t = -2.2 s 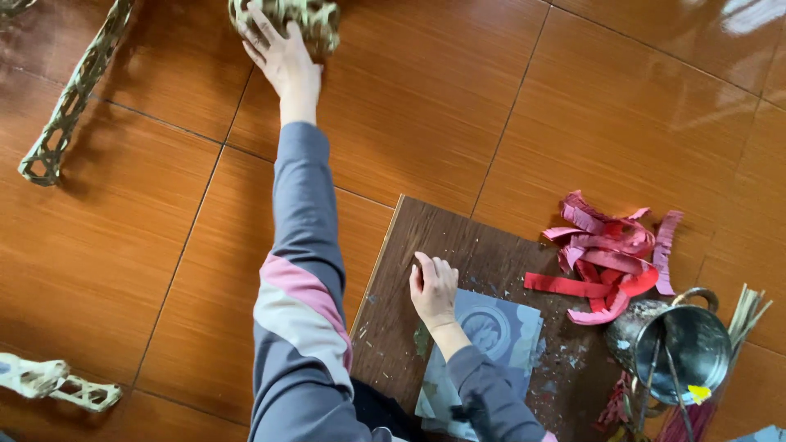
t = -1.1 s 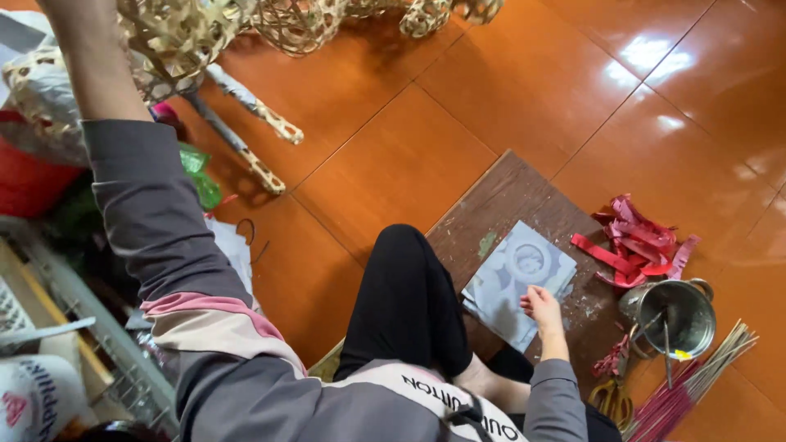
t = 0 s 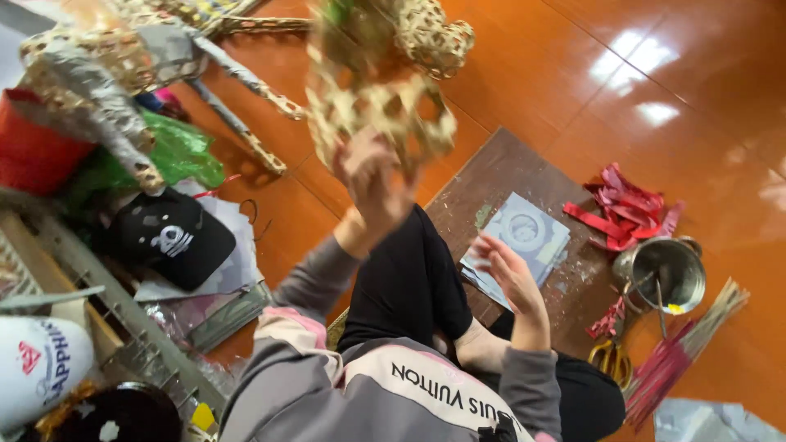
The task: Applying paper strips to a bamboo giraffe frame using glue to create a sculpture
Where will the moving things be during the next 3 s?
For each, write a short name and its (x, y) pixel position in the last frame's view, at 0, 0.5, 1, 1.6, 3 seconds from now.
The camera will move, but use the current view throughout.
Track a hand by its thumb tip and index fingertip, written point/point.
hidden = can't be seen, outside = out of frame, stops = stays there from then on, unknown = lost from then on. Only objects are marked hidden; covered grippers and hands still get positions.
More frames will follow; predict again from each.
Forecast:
woven bamboo giraffe frame with green ties: (356, 55) (523, 115) (465, 64) (429, 66) (478, 187)
stack of grey paper sheets: (712, 424) (712, 424) (712, 424) (712, 424) outside
left hand: (395, 151)/(363, 139) (459, 249)/(452, 243) (429, 201)/(419, 198) (451, 226)/(458, 224) (434, 190)/(433, 184)
right hand: (490, 252)/(482, 233) (491, 185)/(482, 184) (444, 130)/(475, 136) (457, 139)/(474, 113) outside

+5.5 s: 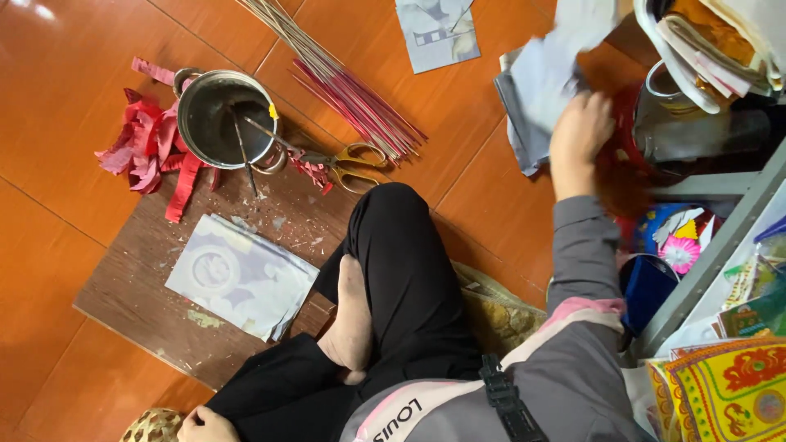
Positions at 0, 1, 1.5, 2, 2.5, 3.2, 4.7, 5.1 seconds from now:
grey patterned paper sheet: (559, 61) (561, 93) (676, 135) (240, 265) (224, 296) (212, 279) (221, 277) (220, 279)
wooden glue brush sticks: (255, 141) (255, 141) (255, 141) (255, 141) (255, 141) (235, 136) (226, 279) (286, 306)
left hand: (196, 406)/(195, 407) (196, 413)/(197, 412) (199, 417)/(200, 414) (208, 361)/(223, 338) (177, 293)/(178, 291) (173, 315)/(159, 308) (222, 322)/(219, 319) (221, 326)/(214, 325)
right hand: (583, 104)/(582, 102) (561, 129)/(572, 124) (638, 108)/(644, 79) (257, 327)/(244, 336) (263, 337)/(261, 337) (252, 187)/(229, 143) (266, 311)/(238, 294) (326, 339)/(300, 324)

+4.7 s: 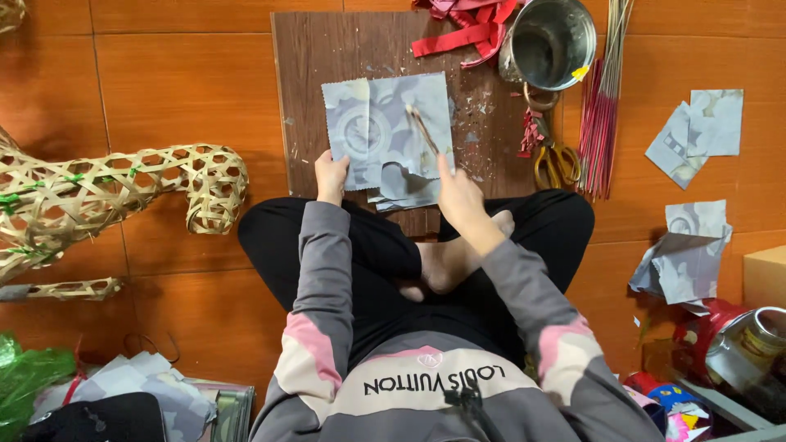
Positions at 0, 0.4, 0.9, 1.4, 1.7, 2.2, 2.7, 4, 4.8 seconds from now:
wooden glue brush sticks: (425, 135) (429, 198) (440, 152) (466, 119) (441, 163) (551, 69) (518, 115) (378, 117) (467, 161)
left hand: (348, 155)/(343, 150) (347, 157)/(336, 150) (348, 154)/(340, 147) (346, 155)/(340, 149) (343, 154)/(337, 148) (356, 145)/(357, 141) (353, 147)/(350, 146) (343, 152)/(346, 154) (345, 153)/(345, 155)
right hand: (449, 188)/(441, 155) (456, 251)/(446, 222) (461, 205)/(456, 179) (484, 171)/(485, 141) (463, 199)/(458, 184) (568, 100)/(565, 92) (527, 158)/(513, 143) (394, 149)/(391, 139) (482, 177)/(479, 169)

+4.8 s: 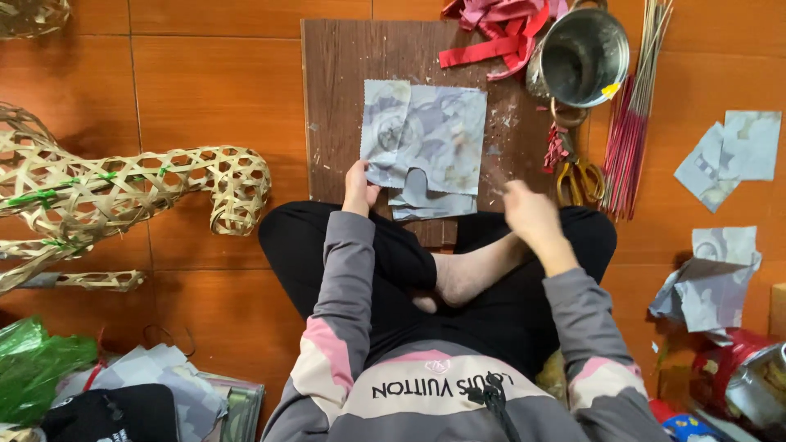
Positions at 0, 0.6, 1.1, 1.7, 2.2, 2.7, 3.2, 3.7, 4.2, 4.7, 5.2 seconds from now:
woven bamboo giraffe frame with green ties: (55, 196) (55, 196) (55, 196) (102, 174) (371, 164) (395, 177) (390, 170) stops
grey patterned paper sheet: (424, 135) (422, 145) (451, 163) (505, 208) (585, 185) (475, 181) (442, 192) (430, 185) stops
wooden glue brush sticks: (494, 174) (598, 110) stops
left hand: (371, 160)/(370, 161) (410, 159)/(424, 154) (137, 285)/(153, 289) (17, 187)/(3, 189) (425, 219)/(414, 213) (391, 174)/(395, 150) (389, 162)/(385, 162) (390, 162)/(384, 164) (412, 161)/(425, 113) (438, 127)/(432, 85) (441, 189)/(447, 158)
right hand: (510, 193)/(507, 184) (441, 197)/(404, 186) (498, 181)/(484, 162) (566, 229)/(516, 181) (537, 219)/(542, 183) (426, 248)/(422, 195) (541, 159)/(538, 149) (492, 169)/(491, 165) (441, 210)/(449, 157) (440, 210)/(452, 157) (447, 205)/(451, 150)

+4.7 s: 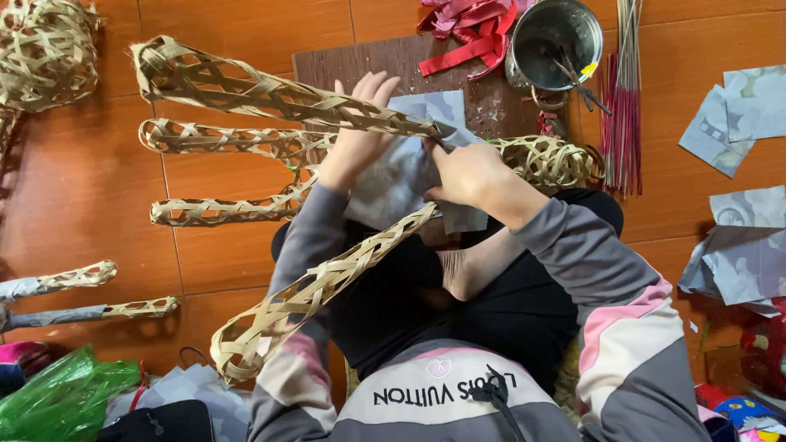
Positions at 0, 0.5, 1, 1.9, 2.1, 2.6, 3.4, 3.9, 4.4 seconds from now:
woven bamboo giraffe frame with green ties: (381, 169) (379, 171) (379, 169) (391, 135) (393, 135) (392, 134) (387, 134) (382, 139) (394, 167)
grey patterned paper sheet: (411, 174) (413, 173) (413, 171) (427, 100) (429, 98) (427, 98) (422, 102) (418, 116) (433, 169)
left hand: (410, 118)/(398, 82) (423, 175)/(423, 145) (411, 128)/(402, 145) (395, 130)/(398, 128) (402, 129)/(397, 129) (394, 135)/(400, 125) (431, 158)/(426, 121) (419, 194)/(430, 173) (423, 158)/(417, 143)
right hand: (424, 195)/(430, 145) (431, 189)/(429, 139) (433, 181)/(434, 136) (438, 104)/(446, 66) (437, 104)/(446, 64) (438, 101)/(448, 65) (434, 99)/(446, 68) (435, 126)/(443, 84) (435, 192)/(448, 142)

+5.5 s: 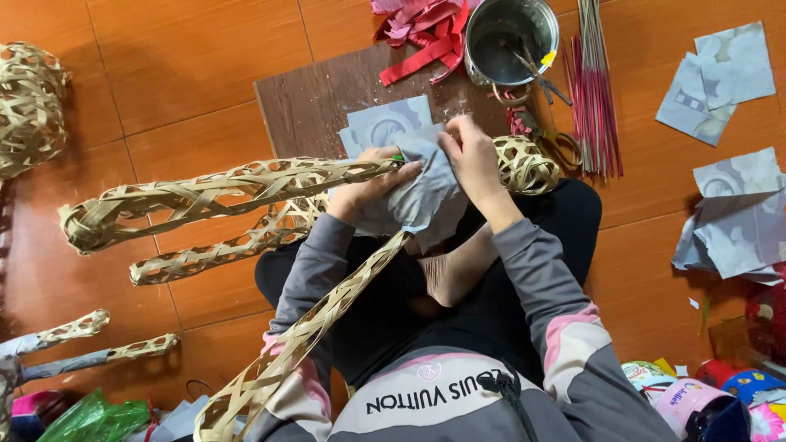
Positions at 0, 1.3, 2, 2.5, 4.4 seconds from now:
woven bamboo giraffe frame with green ties: (375, 196) (380, 284) (368, 283) (371, 270) (258, 130)
grey patterned paper sheet: (418, 187) (393, 274) (374, 263) (381, 245) (180, 95)
left hand: (426, 166)/(412, 167) (283, 252)/(351, 177) (285, 267)/(350, 195) (308, 257)/(352, 185) (72, 128)/(15, 108)
right hand: (439, 135)/(446, 130) (460, 299)/(477, 241) (438, 269)/(446, 265) (428, 288)/(441, 229) (396, 256)/(395, 209)

